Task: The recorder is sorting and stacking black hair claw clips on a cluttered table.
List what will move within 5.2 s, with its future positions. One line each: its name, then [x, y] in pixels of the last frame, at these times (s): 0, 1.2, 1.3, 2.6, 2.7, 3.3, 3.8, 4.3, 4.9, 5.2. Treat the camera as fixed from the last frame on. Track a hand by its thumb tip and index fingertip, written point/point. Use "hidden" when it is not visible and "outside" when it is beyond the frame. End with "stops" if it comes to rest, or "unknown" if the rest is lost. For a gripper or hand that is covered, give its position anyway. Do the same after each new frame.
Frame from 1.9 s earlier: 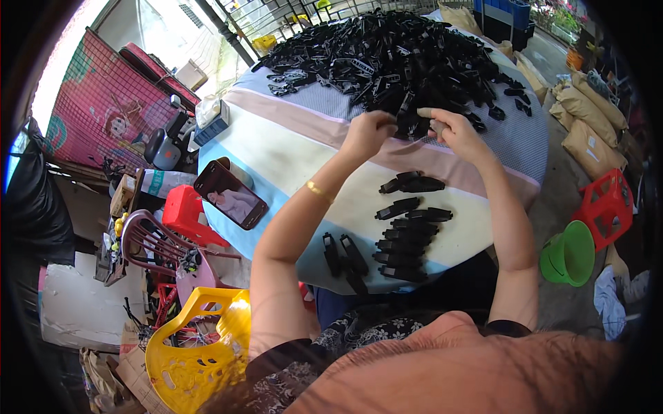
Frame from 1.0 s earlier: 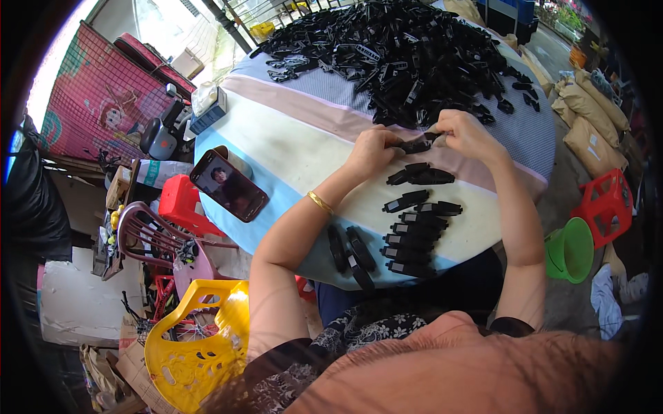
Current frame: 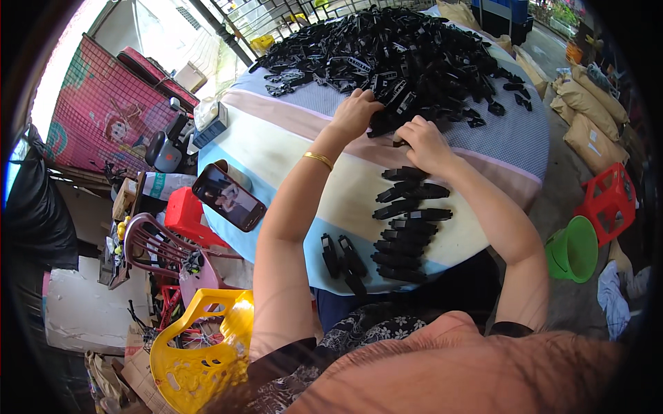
black plastic hair clip: [375, 108] [383, 159] [383, 158] [403, 172] stops
black plastic hair clip: hidden hidden hidden [408, 101] [408, 137] [393, 154] [404, 153] [418, 172] [418, 172] hidden
black plastic hair clip: hidden hidden hidden hidden hidden hidden hidden [415, 125] [386, 151] [390, 159]
left hand: [368, 113]/[380, 109] [381, 169]/[389, 156] [385, 170]/[390, 156] [411, 116]/[407, 107] [408, 144]/[405, 136] [389, 163]/[392, 154] [392, 162]/[393, 154] [416, 136]/[413, 119] [382, 163]/[382, 143] [380, 159]/[387, 145]
right hand: [407, 148]/[398, 139] [411, 165]/[401, 156] [412, 163]/[402, 155] [459, 128]/[462, 115] [453, 119]/[454, 108] [422, 152]/[411, 143] [422, 154]/[415, 149] [461, 121]/[459, 108] [420, 141]/[412, 135] [427, 154]/[420, 147]

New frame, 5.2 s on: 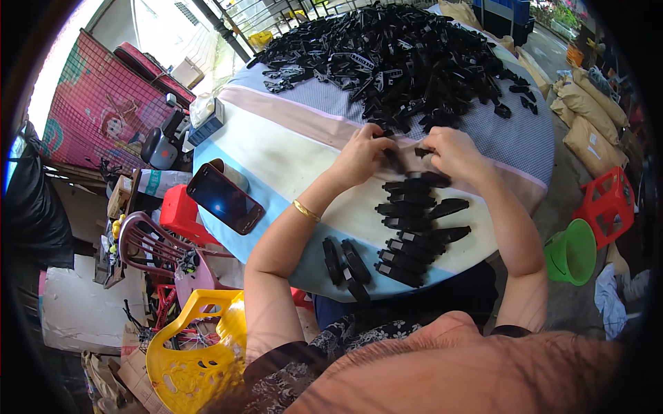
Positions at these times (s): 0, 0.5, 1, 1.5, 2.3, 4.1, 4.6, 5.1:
black plastic hair clip: [394, 159] [405, 154] [403, 159] [408, 175] [408, 175] hidden hidden hidden
black plastic hair clip: hidden hidden hidden [435, 117] [398, 155] [406, 177] stops
left hand: [383, 159]/[391, 145] [391, 166]/[389, 156] [396, 169]/[392, 159] [436, 128]/[431, 116] [396, 164]/[393, 152] [395, 170]/[395, 167] [406, 105]/[421, 90] [400, 118]/[396, 114]
right hand: [432, 155]/[425, 147] [431, 148]/[421, 145] [419, 157]/[413, 151] [463, 125]/[449, 116] [433, 133]/[423, 120] [413, 132]/[410, 124] [438, 133]/[439, 123] [441, 128]/[433, 122]

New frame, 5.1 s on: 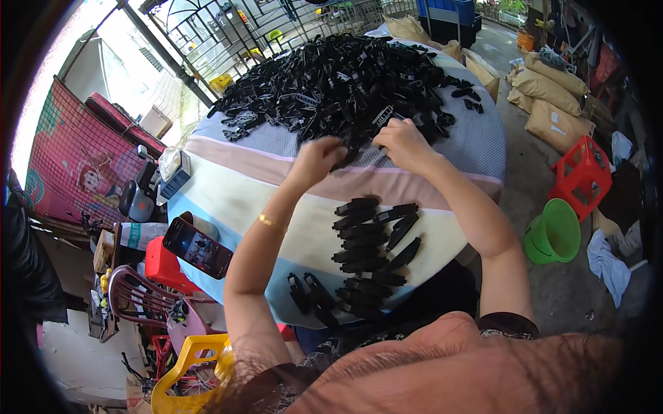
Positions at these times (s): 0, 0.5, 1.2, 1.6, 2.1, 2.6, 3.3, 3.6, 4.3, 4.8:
black plastic hair clip: [343, 155] [333, 187] [327, 185] [344, 188] [348, 198] stops
black plastic hair clip: hidden [343, 158] [343, 158] [343, 158] [343, 158] [334, 158] [355, 182] [351, 184] [352, 191] [352, 191]
left hand: [343, 150]/[339, 147] [335, 178]/[336, 173] [329, 187]/[333, 178] [339, 197]/[336, 186] [346, 195]/[343, 186] [337, 160]/[323, 137] [340, 193]/[336, 183] [337, 196]/[336, 187] [346, 124]/[326, 104] [330, 140]/[327, 130]
right hand: [384, 150]/[376, 146] [376, 172]/[372, 168] [370, 180]/[362, 172] [375, 180]/[367, 176] [377, 152]/[371, 149] [403, 154]/[393, 146] [364, 183]/[358, 175] [366, 180]/[362, 175] [368, 153]/[360, 147] [366, 159]/[357, 155]

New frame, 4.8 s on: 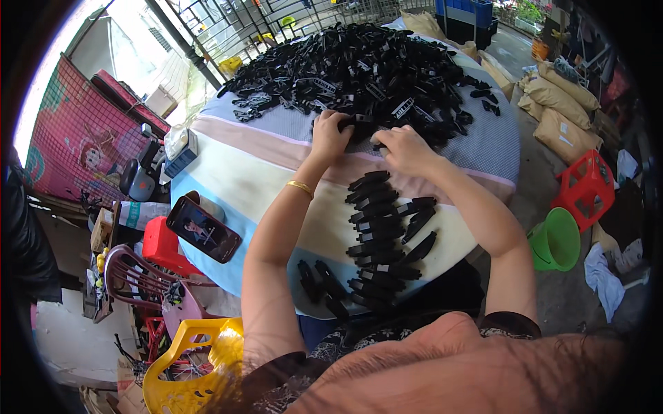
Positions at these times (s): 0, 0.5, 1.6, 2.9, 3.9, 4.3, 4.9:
black plastic hair clip: [349, 123] [357, 159] [377, 172] [370, 178] hidden hidden hidden
black plastic hair clip: hidden hidden hidden [347, 158] [369, 167] [366, 180] [366, 180]
left hand: [349, 126]/[347, 116] [347, 174]/[353, 166] [358, 172]/[354, 164] [346, 167]/[342, 155] [358, 178]/[355, 169] [349, 150]/[347, 145] [340, 135]/[341, 136]
right hand: [385, 149]/[377, 144] [393, 156]/[391, 146] [381, 156]/[378, 149] [372, 166]/[366, 159] [389, 162]/[380, 160] [377, 150]/[364, 138] [390, 148]/[381, 133]

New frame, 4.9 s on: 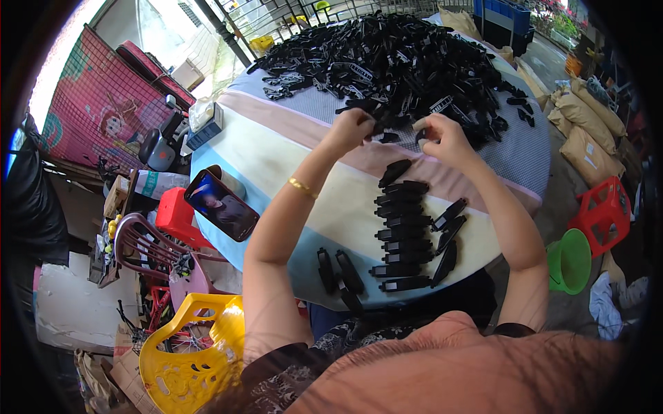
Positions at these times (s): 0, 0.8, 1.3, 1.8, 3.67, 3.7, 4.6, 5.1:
black plastic hair clip: [375, 125] [396, 153] [398, 151] [399, 151] [388, 149] [389, 149] [390, 165] hidden
black plastic hair clip: hidden hidden hidden hidden hidden hidden [387, 130] [387, 149]
left hand: [371, 125]/[371, 126] [379, 159]/[382, 149] [386, 159]/[385, 152] [385, 159]/[385, 151] [376, 158]/[375, 147] [375, 158]/[374, 148] [373, 156]/[381, 150] [376, 157]/[377, 147]
right hand: [421, 144]/[414, 128] [419, 151]/[412, 142] [405, 156]/[401, 147] [422, 149]/[418, 138] [397, 150]/[397, 142] [398, 150]/[398, 142] [407, 125]/[399, 117] [406, 136]/[411, 127]

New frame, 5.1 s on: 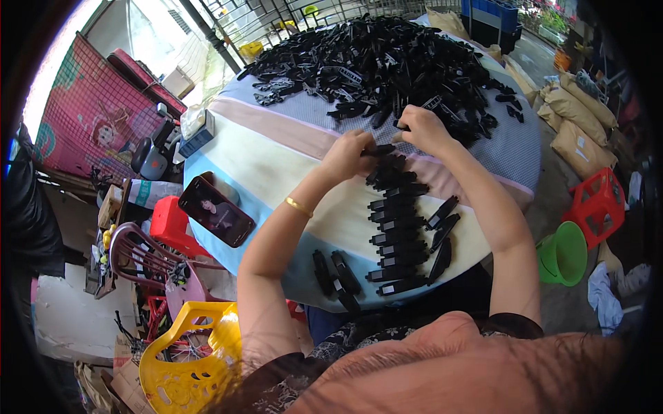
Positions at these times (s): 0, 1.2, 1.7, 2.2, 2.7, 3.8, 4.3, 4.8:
black plastic hair clip: [379, 150] [378, 151] [372, 159] [372, 159] [372, 159] [372, 159] [380, 158] [384, 170]
small black clip part: [401, 126] [377, 133] [371, 134] [369, 123] [376, 127] [336, 119] hidden hidden
left hand: [369, 159]/[369, 149] [377, 153]/[371, 137] [363, 132]/[362, 129] [360, 130]/[355, 124] [371, 130]/[364, 122] [342, 130]/[341, 111] [369, 167]/[370, 158] [371, 175]/[372, 167]
right hand: [398, 137]/[402, 128] [394, 137]/[379, 127] [383, 136]/[377, 131] [381, 132]/[375, 121] [381, 126]/[385, 128] [401, 117]/[403, 122] [392, 140]/[396, 127] [404, 161]/[395, 154]

